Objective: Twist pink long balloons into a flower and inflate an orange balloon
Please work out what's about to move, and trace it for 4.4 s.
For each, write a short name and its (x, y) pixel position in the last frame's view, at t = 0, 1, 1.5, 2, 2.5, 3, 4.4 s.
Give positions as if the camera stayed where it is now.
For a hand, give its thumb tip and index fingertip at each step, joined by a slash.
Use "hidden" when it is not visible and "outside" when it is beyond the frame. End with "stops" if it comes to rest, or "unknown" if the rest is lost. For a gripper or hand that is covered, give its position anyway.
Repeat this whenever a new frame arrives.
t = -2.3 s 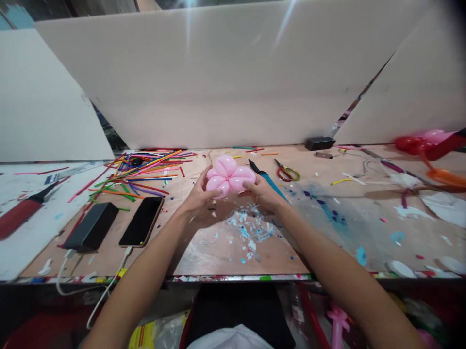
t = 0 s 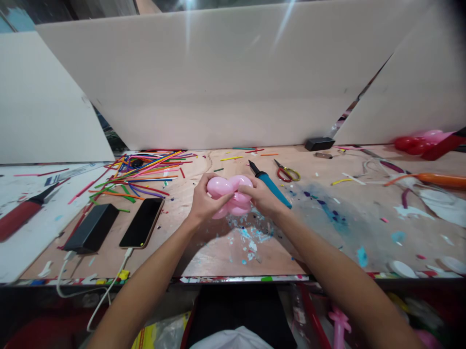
pink balloon flower: (230, 195) (228, 201) (226, 199) (226, 198) (224, 194) (227, 203) (223, 189)
left hand: (235, 195)/(221, 180) (232, 195)/(218, 177) (229, 194)/(223, 176) (224, 188)/(217, 174) (219, 180)/(210, 171) (225, 192)/(220, 170) (210, 173)/(206, 177)
right hand: (235, 187)/(232, 183) (236, 185)/(235, 176) (228, 194)/(228, 181) (230, 193)/(228, 186) (231, 197)/(233, 176) (229, 199)/(223, 183) (237, 184)/(245, 175)

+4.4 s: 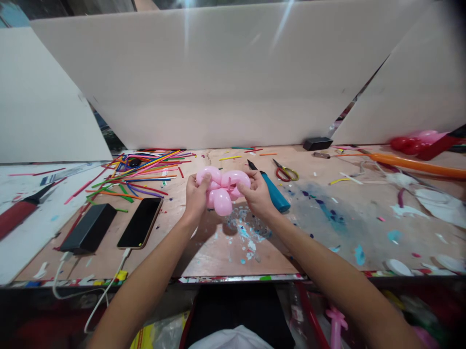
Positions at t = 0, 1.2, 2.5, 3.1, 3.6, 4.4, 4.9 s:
pink balloon flower: (222, 188) (222, 176) (223, 183) (225, 190) (231, 198) (230, 199) (231, 192)
left hand: (209, 173)/(205, 176) (216, 179)/(207, 170) (224, 183)/(210, 173) (220, 190)/(220, 175) (224, 201)/(230, 187) (225, 195)/(232, 182) (224, 193)/(219, 175)
right hand: (236, 183)/(244, 175) (231, 187)/(234, 172) (228, 193)/(234, 172) (234, 185)/(234, 182) (237, 182)/(229, 174) (230, 199)/(228, 181) (236, 181)/(235, 178)

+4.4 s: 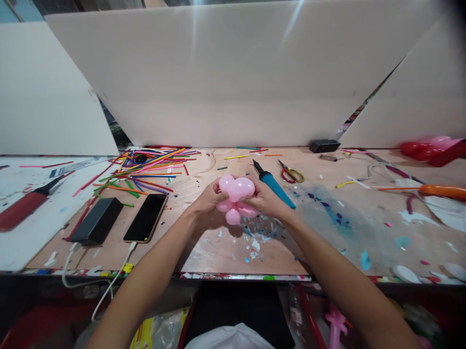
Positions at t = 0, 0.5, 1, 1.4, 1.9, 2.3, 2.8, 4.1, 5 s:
pink balloon flower: (236, 198) (237, 191) (239, 190) (237, 187) (237, 191) (235, 196) (226, 185) (237, 168) (250, 157)
left hand: (233, 194)/(238, 181) (230, 192)/(226, 174) (232, 199)/(228, 176) (240, 194)/(232, 180) (234, 194)/(232, 187) (239, 194)/(235, 184) (222, 175)/(216, 178) (223, 183)/(222, 168) (225, 187)/(225, 175)
right hand: (236, 199)/(234, 180) (243, 180)/(240, 177) unknown

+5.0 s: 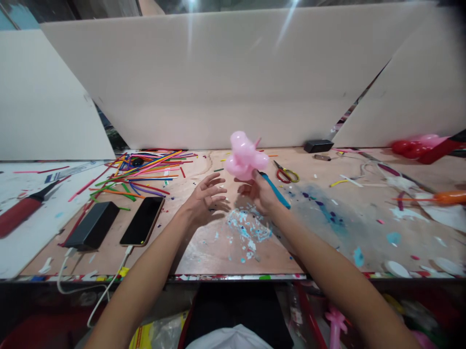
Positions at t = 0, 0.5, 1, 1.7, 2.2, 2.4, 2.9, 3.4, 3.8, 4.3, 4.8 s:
pink balloon flower: (245, 158) (228, 171) (218, 170) (234, 185) (241, 182) (245, 172) (237, 168) (229, 172) (229, 173) (229, 172) (232, 176)
red and yellow handled scissors: (284, 174) (284, 174) (284, 174) (284, 174) (284, 174) (284, 174) (284, 173) (289, 164) (252, 166) (239, 168) (241, 169)
left hand: (221, 188)/(221, 176) (223, 187)/(218, 168) (222, 186)/(211, 171) unknown
right hand: (252, 171)/(243, 174) (236, 187)/(244, 166) (235, 191)/(244, 162) (238, 184)/(238, 188) (239, 163)/(236, 165) (243, 155)/(241, 157) (284, 175)/(294, 176) (279, 165)/(280, 171) (236, 169)/(241, 169) (239, 171)/(242, 174) (241, 175)/(247, 174)

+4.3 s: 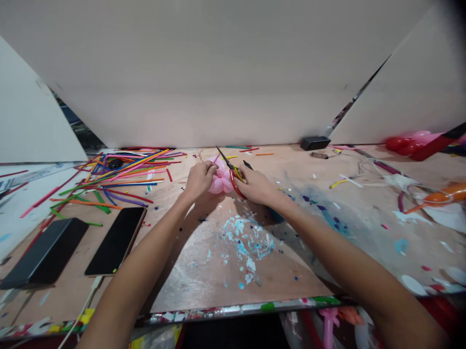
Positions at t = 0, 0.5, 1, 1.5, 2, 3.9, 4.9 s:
pink balloon flower: (221, 176) (225, 181) (225, 180) (224, 182) (231, 189) (231, 170) (240, 191)
red and yellow handled scissors: (233, 173) (235, 173) (241, 183) (252, 183) (245, 200) (264, 194) (260, 177)
left hand: (216, 166)/(217, 172) (223, 169)/(221, 170) (218, 168)/(221, 171) (216, 169)/(215, 172) (226, 181)/(226, 183) (223, 165)/(223, 170) (236, 179)/(235, 182)
right hand: (233, 176)/(236, 179) (236, 182)/(242, 180) (246, 191)/(247, 184) (249, 193)/(262, 184) (245, 213)/(247, 198) (241, 207)/(237, 193) (244, 179)/(250, 172)

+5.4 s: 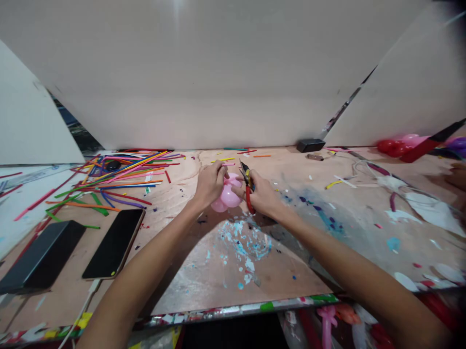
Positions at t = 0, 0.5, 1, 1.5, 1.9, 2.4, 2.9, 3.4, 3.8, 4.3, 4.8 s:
pink balloon flower: (228, 193) (224, 186) (223, 195) (225, 196) (223, 192) (230, 190) (231, 198) (231, 200) (227, 175) (229, 172) (221, 180)
red and yellow handled scissors: (248, 183) (245, 183) (257, 192) (252, 187) (259, 179) (239, 186) (245, 187) (245, 185) (237, 194) (253, 192) hidden
left hand: (226, 167)/(228, 174) (218, 166)/(220, 168) (223, 171)/(225, 178) (225, 173)/(225, 179) (223, 171)/(225, 177) (231, 173)/(233, 178) (233, 173)/(236, 178) (227, 164)/(229, 169) (214, 156)/(221, 159) (209, 155)/(214, 155) (221, 158)/(223, 166)
right hand: (234, 189)/(241, 181) (240, 193)/(245, 186) (259, 195)/(268, 194) (252, 190)/(263, 190) (252, 181)/(266, 186) (233, 193)/(235, 181) (235, 195)/(238, 185) (232, 194)/(237, 184) (227, 201)/(227, 182) (231, 196)/(231, 189) unknown

